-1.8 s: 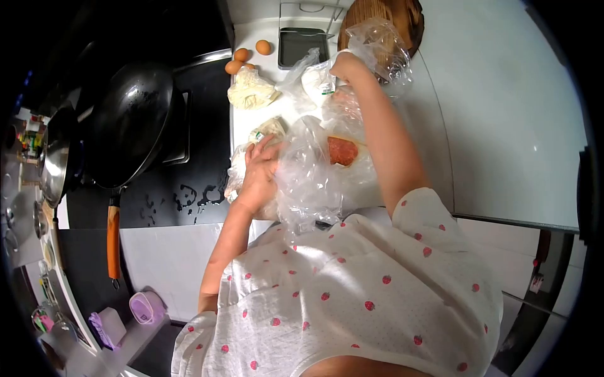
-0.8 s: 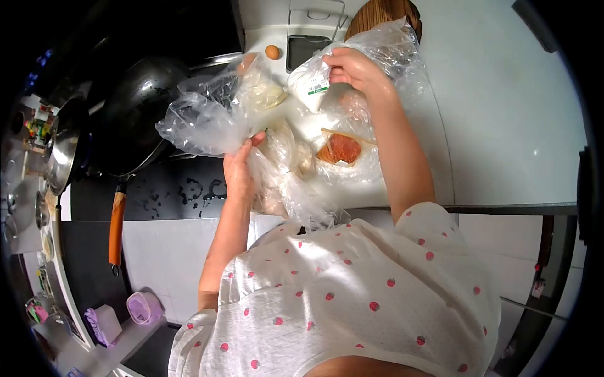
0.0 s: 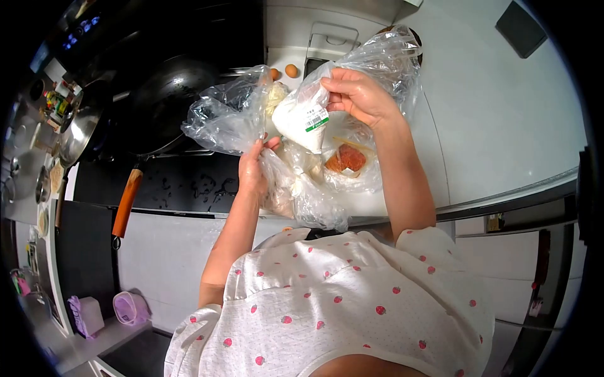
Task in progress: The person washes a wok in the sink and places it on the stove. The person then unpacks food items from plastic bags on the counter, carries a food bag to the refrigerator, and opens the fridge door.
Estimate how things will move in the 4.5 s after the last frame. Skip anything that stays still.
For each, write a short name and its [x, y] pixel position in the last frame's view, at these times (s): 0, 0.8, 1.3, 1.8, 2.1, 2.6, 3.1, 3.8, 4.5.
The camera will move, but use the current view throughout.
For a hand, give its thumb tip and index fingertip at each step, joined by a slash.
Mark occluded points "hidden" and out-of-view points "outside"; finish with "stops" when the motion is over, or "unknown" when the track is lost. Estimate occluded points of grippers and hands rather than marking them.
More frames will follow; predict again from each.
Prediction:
clear bag of white food with green label: [301, 117] [299, 117] [294, 118] [295, 118] [296, 118] [298, 119] [314, 106] [312, 116] hidden
clear bag of cream-colored noodles with green label: [300, 166] [300, 166] [300, 166] [300, 166] [300, 166] [300, 166] [300, 166] [290, 158] [281, 152]
left hand: [259, 141]/[267, 134] [260, 141]/[268, 136] [261, 140]/[269, 135] [260, 140]/[269, 134] [260, 139]/[269, 134] [259, 140]/[267, 134] [254, 145]/[259, 142] [254, 147]/[253, 147] [257, 145]/[270, 142]
right hand: [324, 78]/[315, 84] [323, 78]/[313, 81] [317, 80]/[305, 82] [316, 81]/[304, 83] [316, 83]/[306, 85] [315, 84]/[306, 88] [320, 79]/[317, 85] [307, 150]/[304, 142] [330, 108]/[322, 98]

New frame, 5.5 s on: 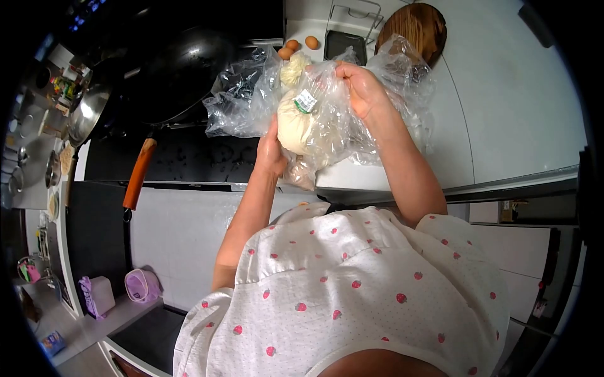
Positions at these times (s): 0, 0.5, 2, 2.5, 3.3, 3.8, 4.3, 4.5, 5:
clear bag of cream-colored noodles with green label: [302, 121] [301, 122] [298, 115] [301, 114] [310, 141] [306, 110] [298, 119] stops
left hand: [276, 115]/[293, 112] [279, 116]/[289, 112] [273, 116]/[284, 108] [271, 117]/[276, 111] [283, 115]/[282, 113] [279, 110]/[288, 113] [270, 110]/[280, 111] stops
right hand: [335, 71]/[317, 65] [333, 72]/[321, 66] [337, 72]/[328, 66] [337, 70]/[328, 65] [298, 130]/[305, 125] [345, 71]/[324, 76] [334, 66]/[321, 71] [332, 67]/[317, 71] [330, 68]/[316, 72]

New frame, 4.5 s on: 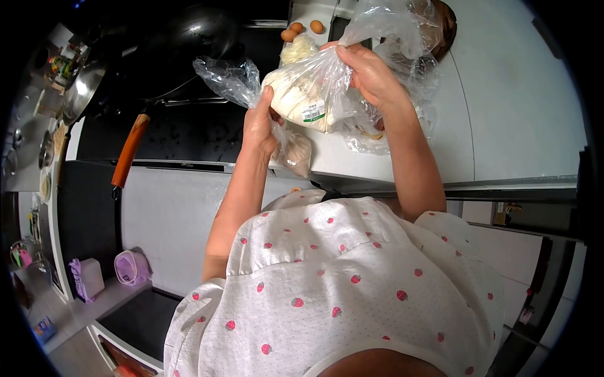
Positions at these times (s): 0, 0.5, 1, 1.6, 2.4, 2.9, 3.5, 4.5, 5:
clear bag of white food with green label: [341, 69] [341, 69] [341, 69] [341, 69] [341, 69] [341, 69] [341, 69] [356, 37] [330, 81]
clear bag of cream-colored noodles with green label: [302, 96] [300, 97] [298, 97] [297, 97] [299, 97] [310, 89] [298, 106] [301, 90] [292, 109]
left hand: [269, 87]/[280, 88] [265, 87]/[279, 88] [263, 87]/[280, 90] [263, 90]/[281, 88] [264, 91]/[283, 87] [259, 86]/[258, 79] [275, 85]/[275, 82] [272, 76]/[277, 76] [268, 84]/[275, 83]
right hand: [339, 48]/[323, 52] [337, 49]/[321, 53] [335, 49]/[320, 53] [321, 51]/[313, 46] [314, 60]/[306, 66] [315, 60]/[310, 71] [314, 51]/[321, 49] [376, 3]/[372, 5] [325, 34]/[310, 37]

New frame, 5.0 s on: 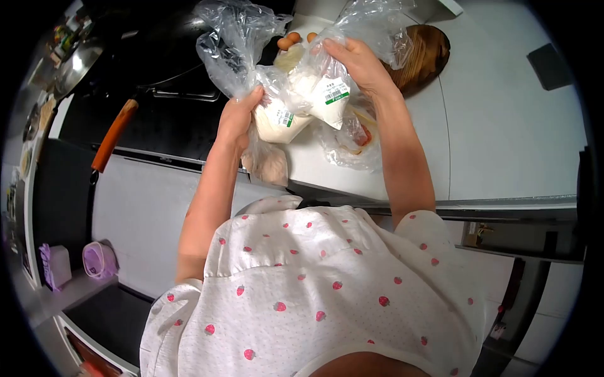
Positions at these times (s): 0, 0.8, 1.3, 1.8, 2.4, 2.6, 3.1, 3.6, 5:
clear bag of white food with green label: [321, 92] [330, 95] [349, 98] [332, 91] stops
clear bag of cream-colored noodles with green label: [279, 116] [281, 120] [283, 116] [288, 119] [291, 120] [291, 118] stops
left hand: [260, 88]/[267, 88] [260, 87]/[267, 90] [261, 89]/[265, 90] [270, 89]/[274, 94] [277, 86]/[281, 88] [280, 86]/[284, 87] [276, 82]/[282, 86] stops
right hand: [324, 47]/[309, 48] [334, 48]/[324, 52] [358, 39]/[345, 45] [341, 43]/[328, 48] [341, 49]/[328, 54] [342, 51]/[328, 55] [351, 48]/[334, 52] stops

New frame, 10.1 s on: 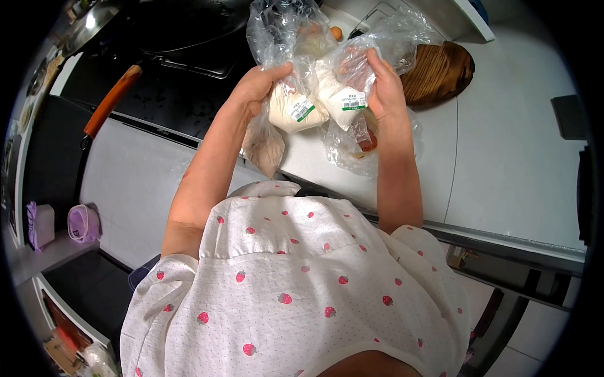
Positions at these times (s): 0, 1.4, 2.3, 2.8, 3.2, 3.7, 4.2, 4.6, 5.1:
clear bag of white food with green label: [342, 95] [343, 96] [344, 88] [345, 84] [352, 75] [361, 74] [366, 73] [381, 68] [362, 80]
clear bag of cream-colored noodles with green label: [295, 106] [300, 115] [304, 111] [303, 107] [298, 91] [301, 95] [310, 91] [298, 104] [297, 103]
clear bag of pale pink meat: [264, 150] [265, 150] [265, 151] [262, 150] [263, 146] [262, 146] [269, 133] [273, 130] [275, 131]
left hand: [289, 66]/[293, 72] [289, 68]/[295, 72] [289, 65]/[293, 68] [289, 63]/[292, 66] [278, 59]/[286, 64] [275, 61]/[284, 66] [285, 48]/[292, 51] [268, 60]/[281, 66] [269, 68]/[272, 68]
right hand: [372, 52]/[352, 50] [373, 52]/[352, 49] [371, 49]/[351, 47] [381, 47]/[357, 43] [401, 46]/[380, 40] [411, 47]/[389, 37] [415, 48]/[394, 40] [408, 37]/[400, 34] [372, 59]/[374, 65]

